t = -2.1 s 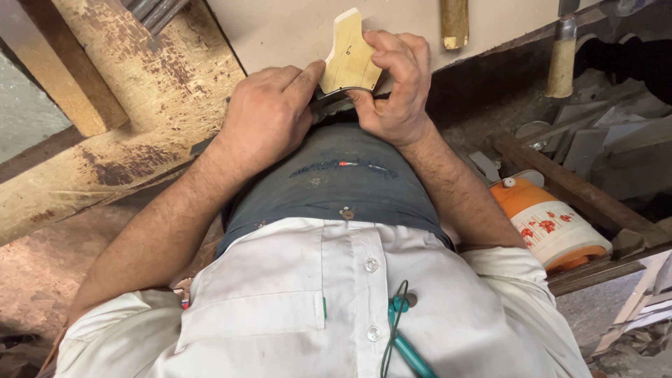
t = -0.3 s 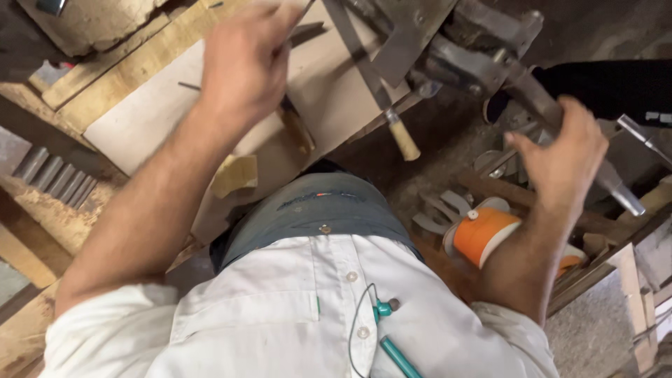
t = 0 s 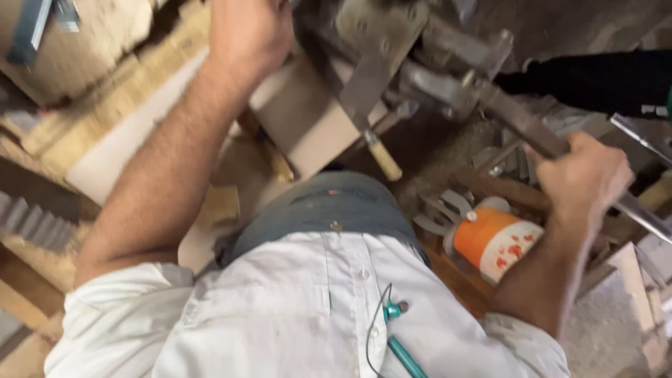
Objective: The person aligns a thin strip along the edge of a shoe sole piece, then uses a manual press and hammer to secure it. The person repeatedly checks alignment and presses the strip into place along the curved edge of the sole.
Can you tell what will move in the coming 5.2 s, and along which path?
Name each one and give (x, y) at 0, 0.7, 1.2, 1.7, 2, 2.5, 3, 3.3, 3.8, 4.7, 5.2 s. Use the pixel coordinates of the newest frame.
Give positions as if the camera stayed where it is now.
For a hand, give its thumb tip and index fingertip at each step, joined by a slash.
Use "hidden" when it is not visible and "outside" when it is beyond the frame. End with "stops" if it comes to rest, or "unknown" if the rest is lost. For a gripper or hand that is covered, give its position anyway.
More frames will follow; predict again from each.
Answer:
yellow wooden sole-shaped template: (218, 205) (218, 205) (218, 205) (218, 205) (218, 205) (218, 205) (218, 205) (218, 205) (218, 205) (145, 167) (132, 170)
thin bent blue steel strip: hidden hidden hidden outside hidden hidden hidden (268, 35) (164, 109) (205, 118) (209, 116)
long metal press lever: (567, 158) (559, 185) (571, 184) (567, 183) (564, 183) (559, 179) (557, 166) (549, 137) hidden hidden hidden
left hand: (273, 8)/(280, 5) (269, 42)/(293, 11) (266, 30)/(284, 7) (262, 26)/outside (264, 26)/(283, 1) (249, 26)/(282, 2) (236, 9)/outside (231, 54)/(251, 49) (184, 159)/(197, 148) (225, 149)/(221, 138) (229, 146)/(225, 141)
right hand: (529, 146)/(558, 144) (513, 178)/(543, 175) (540, 190)/(555, 171) (526, 179)/(546, 164) (525, 178)/(538, 165) (527, 178)/(536, 166) (513, 163)/(530, 153) (494, 125)/(540, 90) (274, 125)/(229, 108) (250, 160)/(216, 126) (249, 164)/(217, 124)

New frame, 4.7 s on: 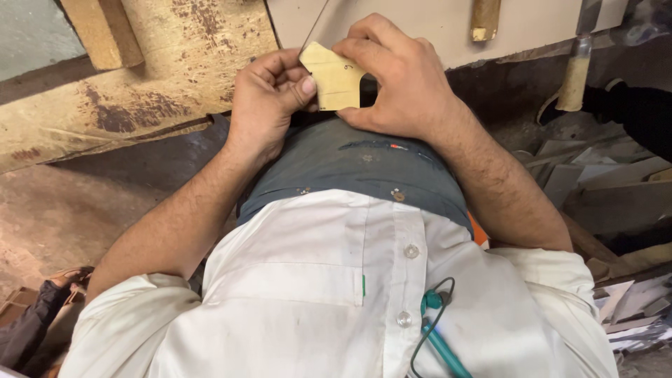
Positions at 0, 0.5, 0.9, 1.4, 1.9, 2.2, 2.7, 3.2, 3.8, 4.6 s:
yellow wooden sole-shaped template: (334, 79) (345, 81) (365, 81) (528, 159) (528, 159) (528, 159) (528, 159) (528, 159) (528, 159) (392, 49)
thin bent blue steel strip: (312, 29) (323, 31) (334, 27) outside outside outside outside outside outside outside
long metal press lever: hidden hidden hidden outside (628, 189) (636, 210) (619, 213) (606, 210) outside hidden
left hand: (315, 77)/(314, 61) (326, 76)/(325, 68) (328, 77)/(326, 64) (379, 13)/(390, 3) outside outside outside outside outside (312, 32)/(309, 17)
right hand: (346, 104)/(339, 50) (350, 111)/(353, 51) (355, 109)/(365, 50) (477, 94)/(520, 75) (578, 153)/(593, 162) (596, 199)/(613, 199) (585, 206)/(593, 198) (571, 195)/(579, 194) (586, 118)/(625, 109) (356, 93)/(374, 20)

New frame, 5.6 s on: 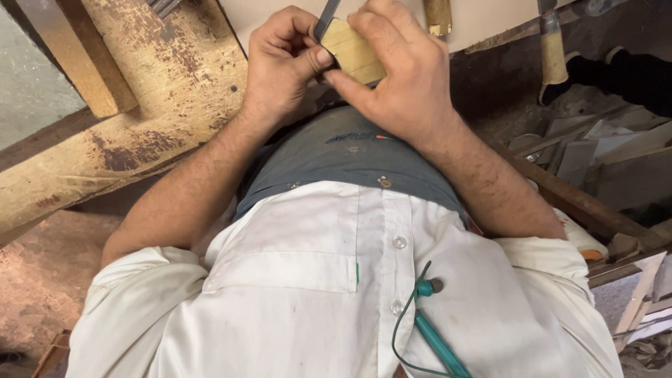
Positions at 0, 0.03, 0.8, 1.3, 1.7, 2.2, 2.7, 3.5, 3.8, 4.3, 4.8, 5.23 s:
yellow wooden sole-shaped template: (354, 53) (355, 52) (340, 43) (284, 176) stops
thin bent blue steel strip: (326, 21) (327, 21) outside outside hidden hidden hidden outside outside outside outside outside
long metal press lever: hidden hidden hidden (657, 144) (586, 150) (594, 185) (600, 189) (607, 196) (598, 196) (598, 199) (610, 207) (600, 194)
left hand: (332, 46)/(325, 38) (331, 46)/(325, 40) (297, 39)/(303, 31) outside unknown
right hand: (329, 83)/(354, 24) (334, 79)/(355, 24) (353, 74)/(334, 48) (596, 108)/(650, 90) (556, 128)/(572, 128) (561, 164)/(574, 165) (571, 178)/(586, 171) (570, 178)/(587, 178) (563, 174)/(575, 166) (561, 182)/(578, 177) (571, 192)/(577, 175) (567, 182)/(571, 169)

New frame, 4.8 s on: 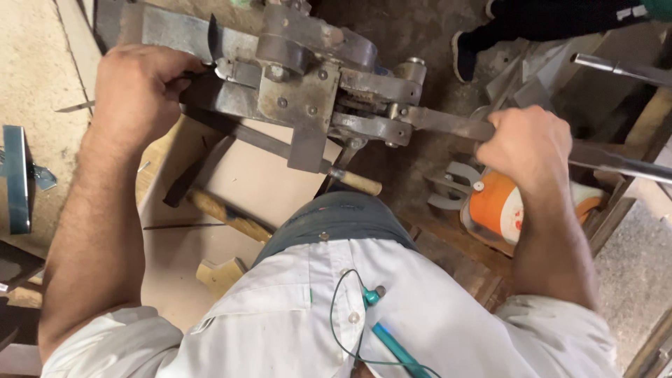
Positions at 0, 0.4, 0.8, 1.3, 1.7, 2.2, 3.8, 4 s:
yellow wooden sole-shaped template: (220, 276) (220, 276) (220, 276) (220, 276) (216, 162) (216, 164) hidden hidden
thin bent blue steel strip: (208, 58) (206, 55) (205, 92) (138, 181) (187, 173) (183, 168) (208, 141) (204, 147)
wooden-handled hammer: (218, 210) (218, 210) (218, 210) (218, 210) (218, 210) (218, 210) (277, 105) (233, 129)
long metal press lever: (536, 144) (520, 138) (512, 119) hidden hidden hidden hidden hidden
left hand: (182, 80)/(197, 74) (181, 78)/(192, 72) (163, 122)/(186, 111) (177, 223)/(184, 219) (210, 211)/(180, 185) (212, 187)/(176, 164) (231, 154)/(211, 142) (232, 167)/(205, 146)
right hand: (486, 151)/(487, 132) (480, 144)/(481, 129) (455, 127)/(471, 88) (247, 179)/(238, 166) (220, 172)/(192, 127) (214, 172)/(191, 154) (268, 97)/(276, 94) (270, 140)/(237, 96)

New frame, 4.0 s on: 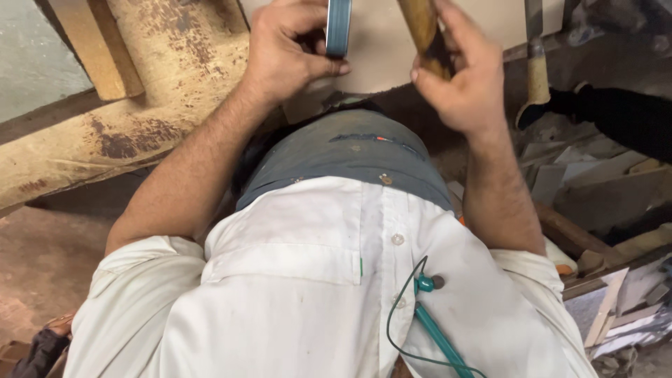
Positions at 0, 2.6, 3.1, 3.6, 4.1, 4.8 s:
yellow wooden sole-shaped template: hidden hidden hidden hidden (184, 31) (301, 12)
thin bent blue steel strip: (338, 25) hidden hidden hidden (155, 22) (285, 11)
wooden-handled hammer: (423, 29) outside outside outside outside outside
right hand: (419, 67)/outside (278, 1)/outside outside (429, 40)/outside (326, 88)/(339, 9) (335, 55)/outside

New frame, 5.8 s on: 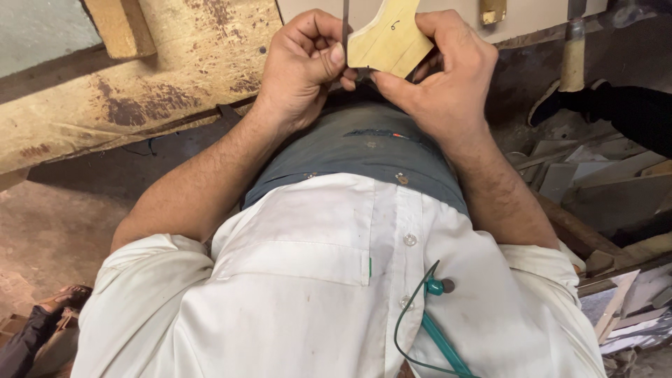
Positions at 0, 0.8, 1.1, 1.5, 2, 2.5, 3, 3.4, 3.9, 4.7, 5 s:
yellow wooden sole-shaped template: (390, 41) (343, 206) (343, 206) (343, 206) (343, 206) (343, 206) (343, 206) (343, 206) (343, 206) (418, 77) (414, 81)
thin bent blue steel strip: (345, 25) (411, 6) (466, 38) (493, 75) (518, 109) (533, 130) (537, 130) (534, 134) (447, 43) (329, 15) (345, 17)
wooden-handled hammer: (492, 11) (464, 40) (452, 122) (504, 231) (537, 222) (575, 226) (571, 230) (581, 238) (461, 152) (499, 56) (499, 56)
left hand: (348, 43)/(348, 34) (394, 36)/(391, 17) (439, 71)/(433, 57) (495, 143)/(488, 141) unknown
right hand: (375, 68)/(410, 32) (438, 21)/(440, 16) (425, 149)/(440, 119) (461, 228)/(489, 214) (489, 218)/(532, 214) (508, 232)/(547, 216) (503, 235)/(541, 220) (517, 243)/(559, 232) (432, 175)/(448, 136) (366, 89)/(401, 21) (369, 100)/(395, 30)

